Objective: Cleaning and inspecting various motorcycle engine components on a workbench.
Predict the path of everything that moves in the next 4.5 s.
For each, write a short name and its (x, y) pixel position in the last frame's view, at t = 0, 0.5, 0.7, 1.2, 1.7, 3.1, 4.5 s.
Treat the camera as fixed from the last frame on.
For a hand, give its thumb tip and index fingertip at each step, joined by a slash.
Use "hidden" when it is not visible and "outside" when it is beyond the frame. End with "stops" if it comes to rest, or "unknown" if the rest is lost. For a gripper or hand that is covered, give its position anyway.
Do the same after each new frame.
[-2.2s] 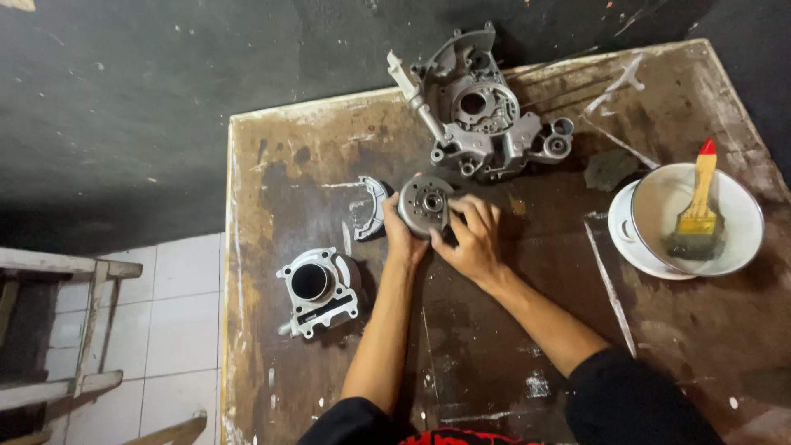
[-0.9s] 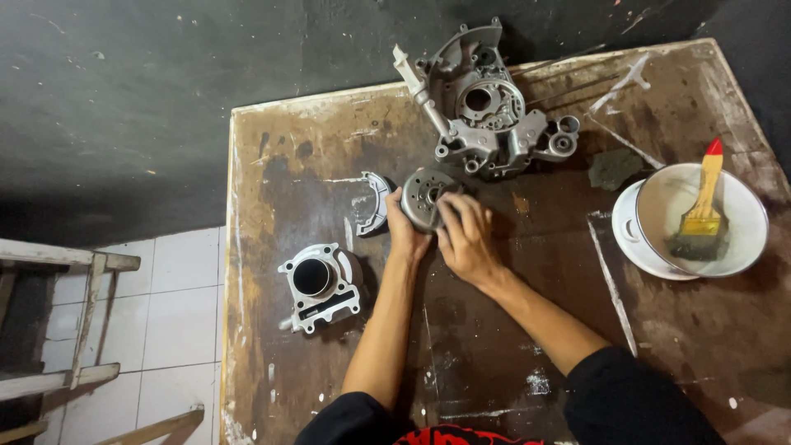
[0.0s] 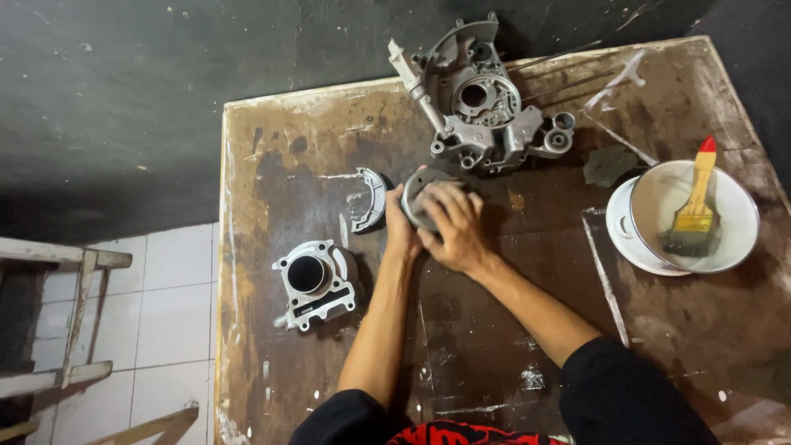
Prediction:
right hand: (418, 226)/(423, 199) (422, 221)/(432, 190) (416, 238)/(420, 206) (427, 216)/(437, 184) (424, 216)/(436, 179) (426, 226)/(425, 196) (423, 221)/(437, 185)

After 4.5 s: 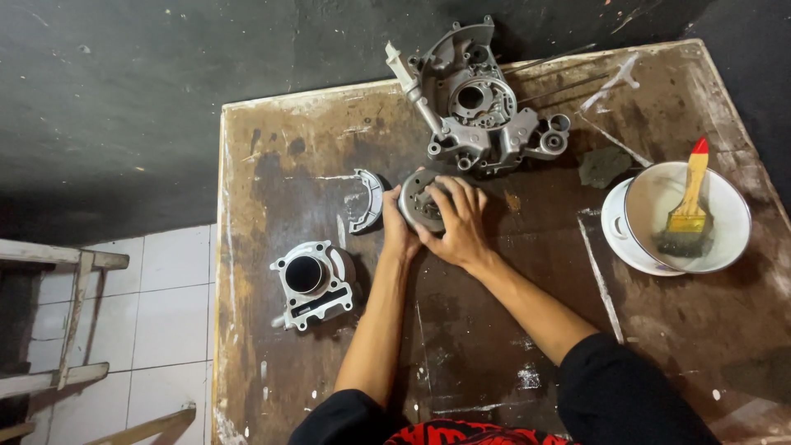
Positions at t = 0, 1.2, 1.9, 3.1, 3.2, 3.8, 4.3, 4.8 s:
small dark folded sandpaper piece: hidden (442, 197) (451, 188) (452, 186) (453, 181) (450, 183) (448, 196) (448, 188)
right hand: (416, 224)/(430, 189) (428, 219)/(438, 186) (435, 218)/(438, 202) (434, 220)/(444, 195) (431, 223)/(443, 191) (429, 223)/(442, 192) (443, 202)/(446, 192) (440, 212)/(443, 185)

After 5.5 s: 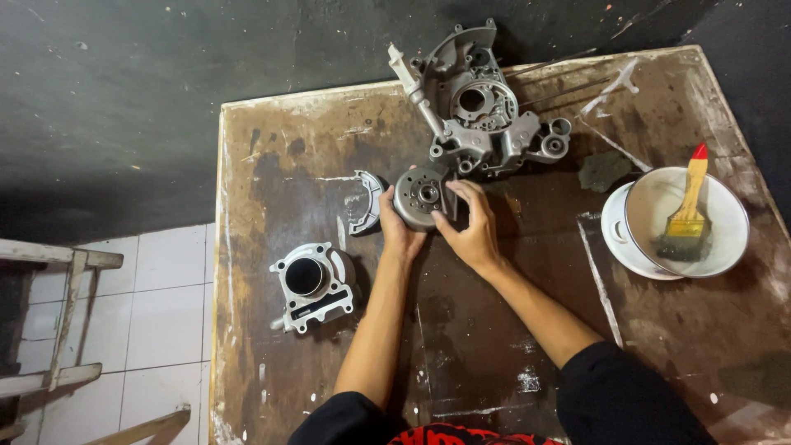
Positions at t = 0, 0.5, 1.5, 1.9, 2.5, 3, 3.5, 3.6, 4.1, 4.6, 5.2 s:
right hand: (437, 212)/(453, 184) (434, 215)/(446, 183) (441, 220)/(446, 186) (431, 222)/(445, 182) (429, 225)/(445, 188) (431, 226)/(446, 194) (429, 225)/(445, 187) (433, 228)/(446, 194) (428, 225)/(444, 189) (429, 225)/(444, 189) (435, 223)/(446, 193)

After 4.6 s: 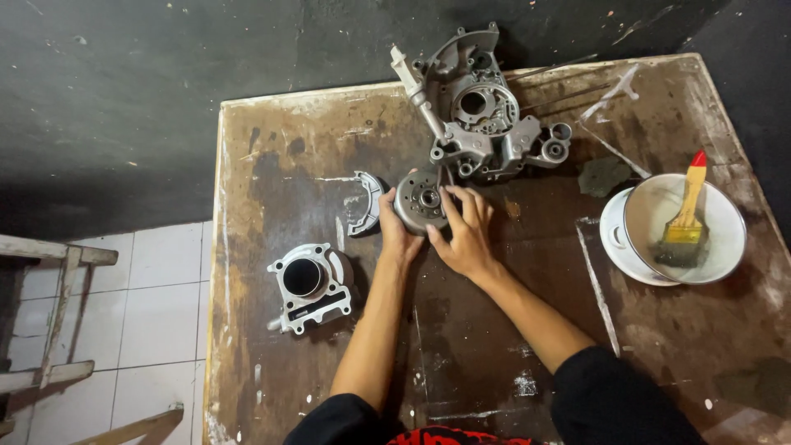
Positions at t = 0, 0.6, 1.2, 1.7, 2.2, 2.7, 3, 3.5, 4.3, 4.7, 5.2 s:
small dark folded sandpaper piece: (444, 183) (447, 187) (451, 190) (445, 181) (450, 196) (451, 188) (453, 186) (455, 190) (453, 186) (458, 191) (453, 187)
right hand: (428, 227)/(443, 191) (433, 225)/(444, 195) (428, 234)/(445, 198) (429, 221)/(442, 187) (433, 238)/(439, 207) (436, 218)/(442, 205) (434, 220)/(443, 200) (438, 221)/(443, 203) (432, 220)/(443, 191) (435, 228)/(442, 200) (432, 227)/(444, 193)

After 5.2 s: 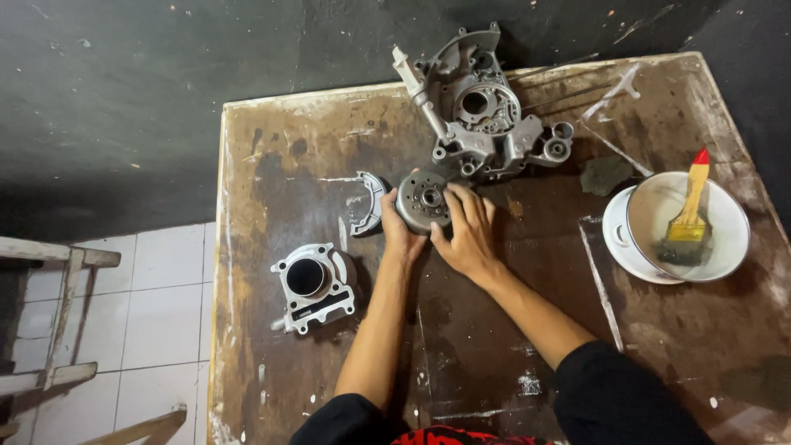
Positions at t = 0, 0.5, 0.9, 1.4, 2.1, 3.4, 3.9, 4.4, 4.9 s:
small dark folded sandpaper piece: (455, 185) (455, 191) (452, 185) (453, 184) (452, 186) (455, 184) (453, 207) stops
right hand: (434, 225)/(446, 192) (437, 225)/(446, 208) (437, 223)/(445, 200) (438, 221)/(444, 191) (439, 221)/(446, 191) (442, 224)/(449, 192) (440, 222)/(449, 195) (440, 222)/(448, 200) (438, 221)/(446, 190)

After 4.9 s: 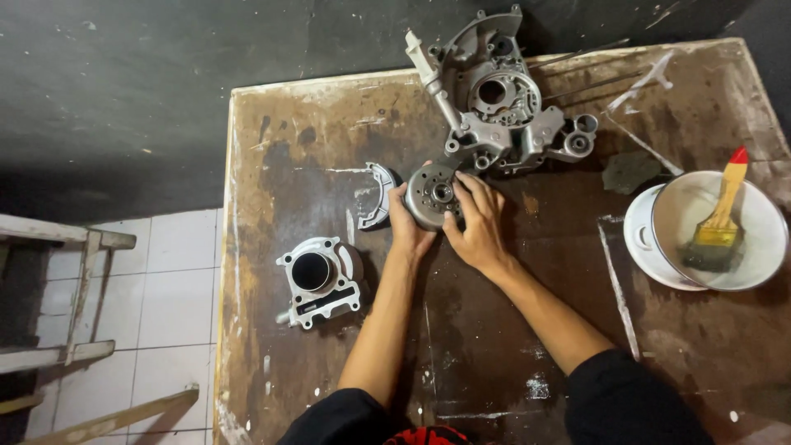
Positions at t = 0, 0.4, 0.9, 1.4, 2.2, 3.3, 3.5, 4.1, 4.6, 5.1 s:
right hand: (446, 214)/(455, 182) (449, 216)/(455, 195) (449, 214)/(455, 184) (451, 216)/(456, 198) (428, 241)/(425, 212) (445, 221)/(442, 210) (445, 224)/(441, 209) (423, 230)/(423, 196) (424, 227)/(424, 197) (449, 217)/(449, 210)

